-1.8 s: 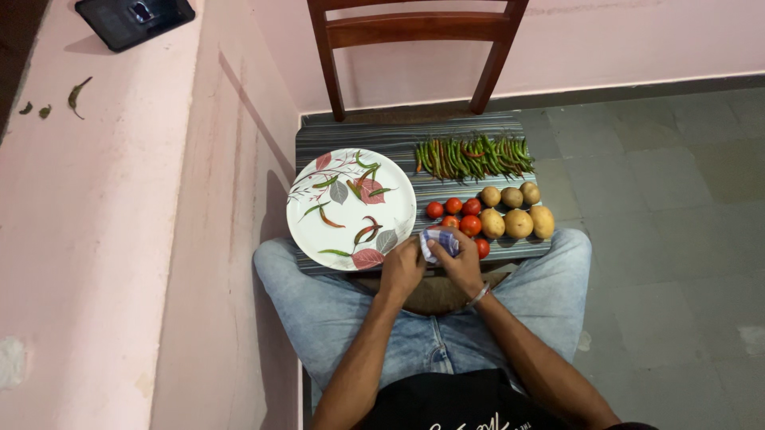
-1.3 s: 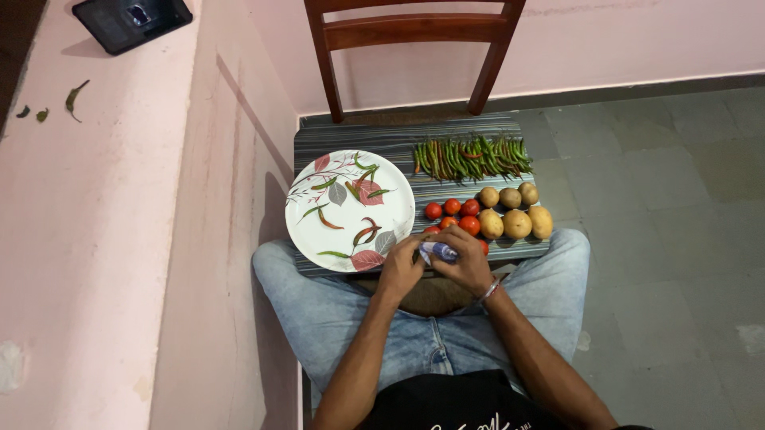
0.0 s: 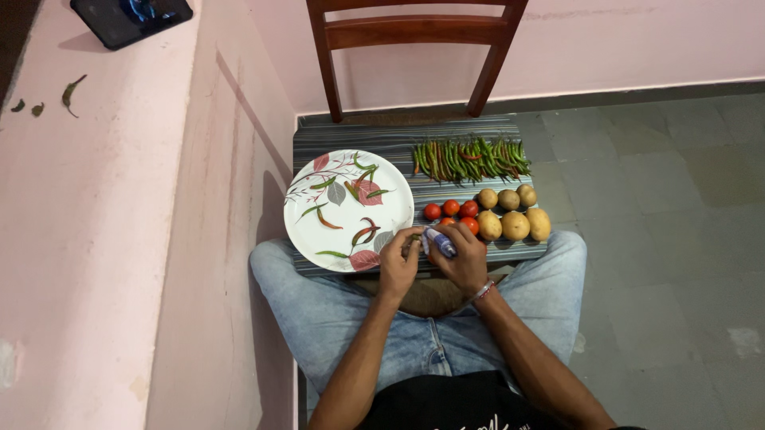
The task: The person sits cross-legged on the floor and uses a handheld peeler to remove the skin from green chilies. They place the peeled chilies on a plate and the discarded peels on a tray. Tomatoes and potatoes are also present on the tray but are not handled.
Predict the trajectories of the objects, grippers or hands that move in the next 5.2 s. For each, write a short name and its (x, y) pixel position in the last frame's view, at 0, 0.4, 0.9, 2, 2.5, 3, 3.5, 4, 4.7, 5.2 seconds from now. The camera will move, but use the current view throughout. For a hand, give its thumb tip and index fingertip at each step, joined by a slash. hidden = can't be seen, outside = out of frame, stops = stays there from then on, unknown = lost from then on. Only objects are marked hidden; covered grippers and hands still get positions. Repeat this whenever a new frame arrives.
right hand: (431, 243)/(436, 227) (436, 237)/(442, 222) (431, 245)/(435, 228) (431, 247)/(436, 230) (427, 251)/(430, 231) (426, 248)/(429, 229) (433, 243)/(437, 227) (426, 253)/(428, 232) (437, 242)/(441, 225) (422, 256)/(422, 235)

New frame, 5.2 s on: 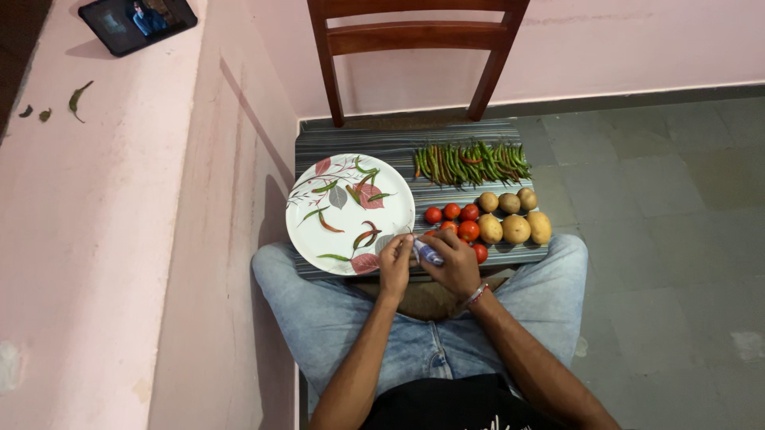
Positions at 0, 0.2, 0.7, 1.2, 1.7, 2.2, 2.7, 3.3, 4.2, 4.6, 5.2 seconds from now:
blue and white checked cloth: (428, 252) (432, 252) (426, 252) (441, 244) (435, 248) (427, 251) (432, 251) (447, 240) (440, 248) (438, 250) (446, 243)
green chili: (414, 241) (414, 242) (410, 240) (418, 241) (415, 242) (410, 241) (420, 233) stops
left hand: (408, 237)/(418, 239) (404, 236)/(412, 234) (404, 237)/(410, 237) (407, 238)/(413, 236) (403, 237)/(407, 236) (406, 239)/(406, 240) (404, 239)/(404, 238) (407, 239)/(406, 228) (421, 245)/(428, 231) (417, 247)/(429, 236) (413, 240)/(423, 231)
right hand: (422, 257)/(422, 236) (426, 255)/(427, 236) (420, 256)/(422, 237) (431, 247)/(438, 228) (426, 251)/(431, 233) (419, 256)/(422, 236) (423, 254)/(428, 235) (438, 239)/(443, 223) (432, 248)/(437, 230) (431, 253)/(434, 232) (438, 244)/(442, 227)

